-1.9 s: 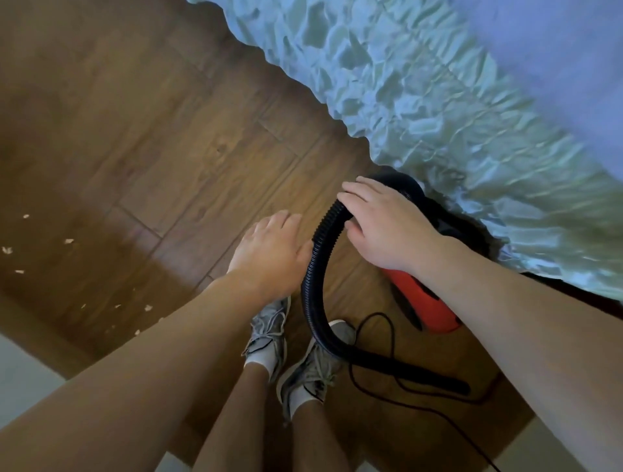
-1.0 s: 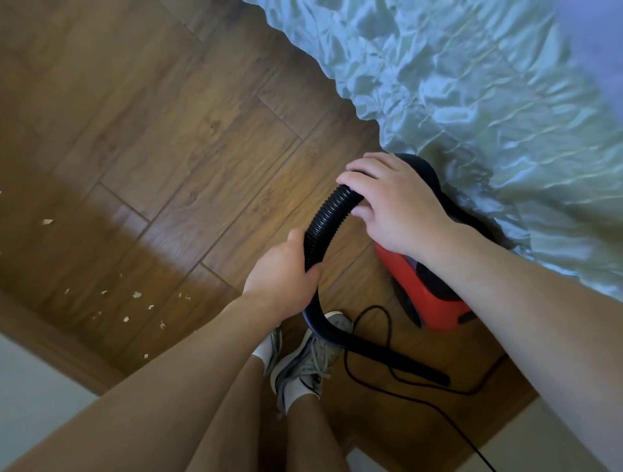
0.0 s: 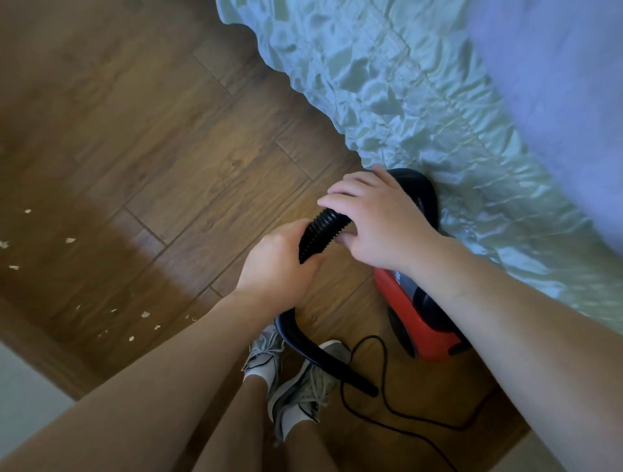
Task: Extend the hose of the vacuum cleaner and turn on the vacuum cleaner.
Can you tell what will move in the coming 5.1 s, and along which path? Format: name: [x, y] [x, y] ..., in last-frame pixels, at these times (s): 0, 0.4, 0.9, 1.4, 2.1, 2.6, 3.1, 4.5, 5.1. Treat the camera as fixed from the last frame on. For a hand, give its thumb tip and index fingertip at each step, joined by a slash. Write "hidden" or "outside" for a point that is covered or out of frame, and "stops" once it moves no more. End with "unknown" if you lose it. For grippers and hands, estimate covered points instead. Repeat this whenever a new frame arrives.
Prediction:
black ribbed vacuum cleaner hose: [319, 234] [306, 204] [295, 187] [302, 187] [294, 180] [258, 156] [228, 158] [110, 238] [89, 227]
left hand: [319, 251]/[321, 230] [311, 213]/[303, 190] [279, 193]/[291, 218] [276, 179]/[280, 193] [277, 156]/[254, 170] [237, 119]/[219, 132] [202, 112]/[189, 122] [40, 174]/[31, 173] [32, 181]/[9, 175]
right hand: [338, 235]/[322, 201] [318, 212]/[314, 182] [324, 189]/[332, 164] [335, 200]/[346, 174] [296, 198]/[301, 175] [274, 178]/[275, 154] [226, 180]/[232, 150] [130, 282]/[107, 232] [65, 252]/[46, 204]

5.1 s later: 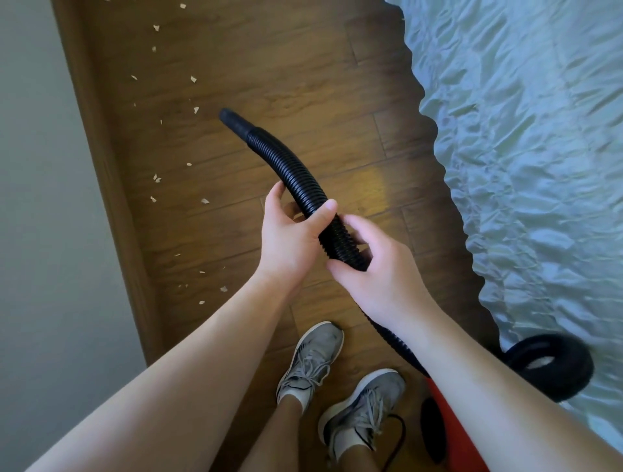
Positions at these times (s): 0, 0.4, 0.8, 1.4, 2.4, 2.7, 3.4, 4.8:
black ribbed vacuum cleaner hose: [341, 247] [337, 267] [340, 292] [360, 335] outside outside outside outside
left hand: [331, 202]/[289, 177] [312, 196]/[293, 177] [314, 217]/[280, 188] [350, 256]/[325, 200] [406, 378]/[394, 323] [418, 403]/[412, 351] [419, 427]/[412, 380] [407, 423]/[406, 378]
right hand: [328, 260]/[331, 222] [327, 291]/[334, 241] [329, 311]/[337, 264] [341, 347]/[358, 302] [451, 463]/[482, 427] outside outside outside

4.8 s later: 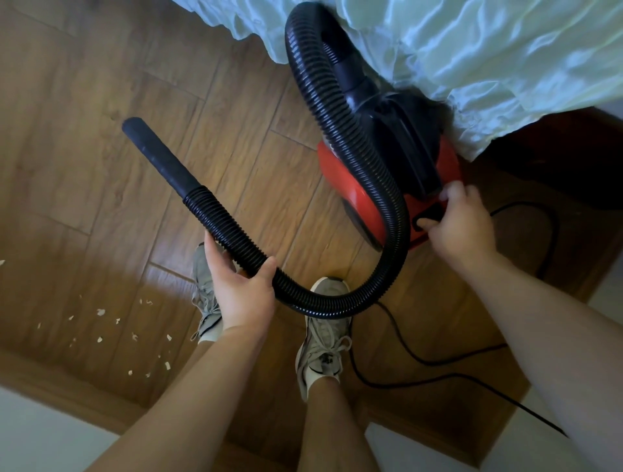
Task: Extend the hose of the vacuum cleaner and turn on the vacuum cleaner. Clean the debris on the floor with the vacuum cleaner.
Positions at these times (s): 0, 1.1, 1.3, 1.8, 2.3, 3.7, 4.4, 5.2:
black ribbed vacuum cleaner hose: [360, 298] [294, 348] [259, 362] [115, 399] outside [163, 339] [190, 322] [204, 345]
left hand: [270, 260]/[216, 222] [183, 269]/[101, 229] [159, 274]/[64, 229] [56, 289]/outside outside [97, 346]/[113, 335] [133, 332]/[143, 329] [163, 360]/[163, 358]
right hand: [420, 223]/[440, 201] [340, 195]/[370, 143] [225, 178]/[254, 115] outside outside [96, 337]/[103, 315] [126, 330]/[128, 311] [153, 364]/[152, 346]

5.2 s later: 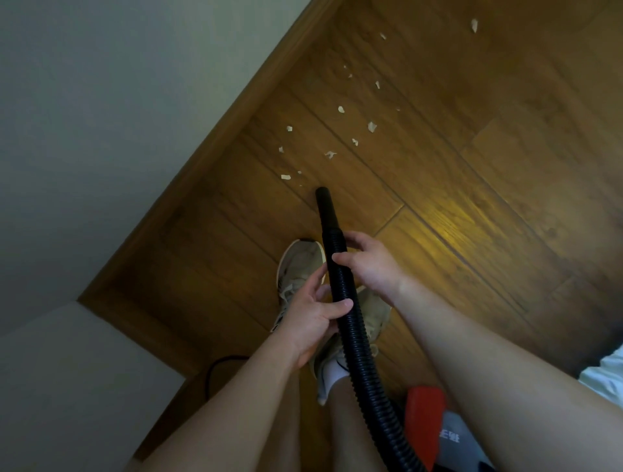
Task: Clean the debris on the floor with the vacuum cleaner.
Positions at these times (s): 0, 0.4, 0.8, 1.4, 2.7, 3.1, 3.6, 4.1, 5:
black ribbed vacuum cleaner hose: [362, 368] [351, 361] [344, 346] [341, 311] [382, 320] [396, 292] [401, 275] [432, 274] [412, 234]
left hand: [352, 305]/[335, 263] [333, 297]/[313, 254] [325, 282]/[305, 238] [323, 243]/[305, 201] [383, 252]/[365, 209] [400, 230]/[379, 187] [395, 211]/[372, 169] [441, 211]/[419, 169] [407, 172]/[384, 133]
right hand: [334, 253]/[341, 231] [314, 248]/[318, 226] [305, 232]/[311, 213] [307, 192]/[311, 177] [375, 203]/[380, 186] [389, 180]/[391, 163] [378, 165]/[378, 149] [427, 166]/[426, 151] [387, 133]/[380, 124]

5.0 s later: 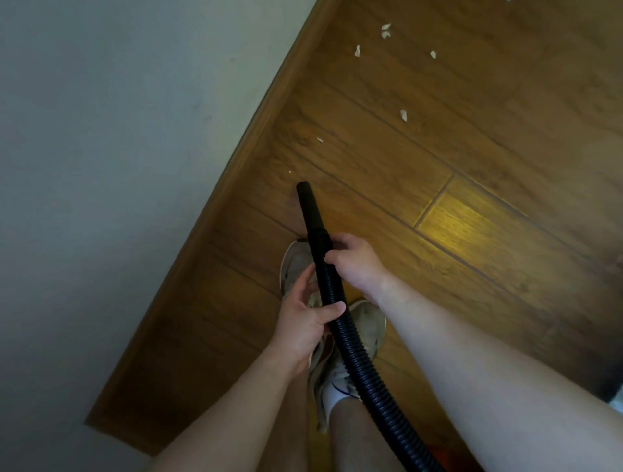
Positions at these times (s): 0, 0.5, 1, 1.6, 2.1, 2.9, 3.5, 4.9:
black ribbed vacuum cleaner hose: [359, 364] [354, 352] [370, 325] [417, 319] [448, 299] [459, 224] [443, 216] [469, 165]
left hand: [345, 305]/[322, 262] [338, 293]/[314, 247] [360, 263]/[337, 217] [412, 247]/[392, 195] [453, 230]/[428, 182] [451, 163]/[417, 119] [431, 156]/[398, 122] [467, 100]/[430, 66]
right hand: [327, 255]/[323, 240] [320, 237]/[318, 223] [342, 209]/[346, 194] [394, 193]/[401, 179] [430, 178]/[431, 165] [412, 113]/[413, 102] [398, 103]/[399, 95] [425, 46]/[424, 42]

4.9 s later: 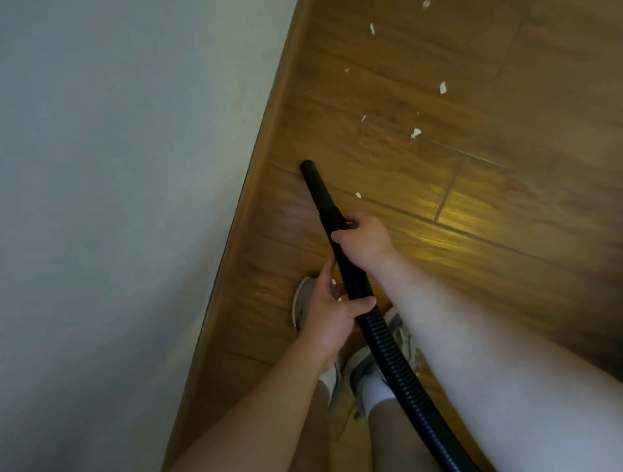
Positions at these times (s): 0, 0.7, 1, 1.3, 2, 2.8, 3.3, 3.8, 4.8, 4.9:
black ribbed vacuum cleaner hose: [390, 358] [443, 393] [470, 371] [467, 336] [458, 306] [433, 264] [436, 249] [517, 265] [573, 238] [569, 231]
left hand: [375, 302]/[343, 253] [449, 342]/[415, 286] [489, 318]/[448, 261] [477, 285]/[448, 232] [459, 258]/[425, 206] [429, 215]/[399, 163] [435, 197]/[399, 148] [524, 203]/[477, 152] [585, 175]/[522, 124] [579, 170]/[516, 121]
right hand: [335, 231]/[337, 218] [408, 261]/[413, 245] [443, 235]/[447, 223] [445, 207]/[446, 196] [418, 187]/[418, 177] [390, 145]/[387, 138] [392, 124]/[390, 122] [463, 134]/[457, 138] [505, 104]/[495, 116] [501, 99]/[490, 110]

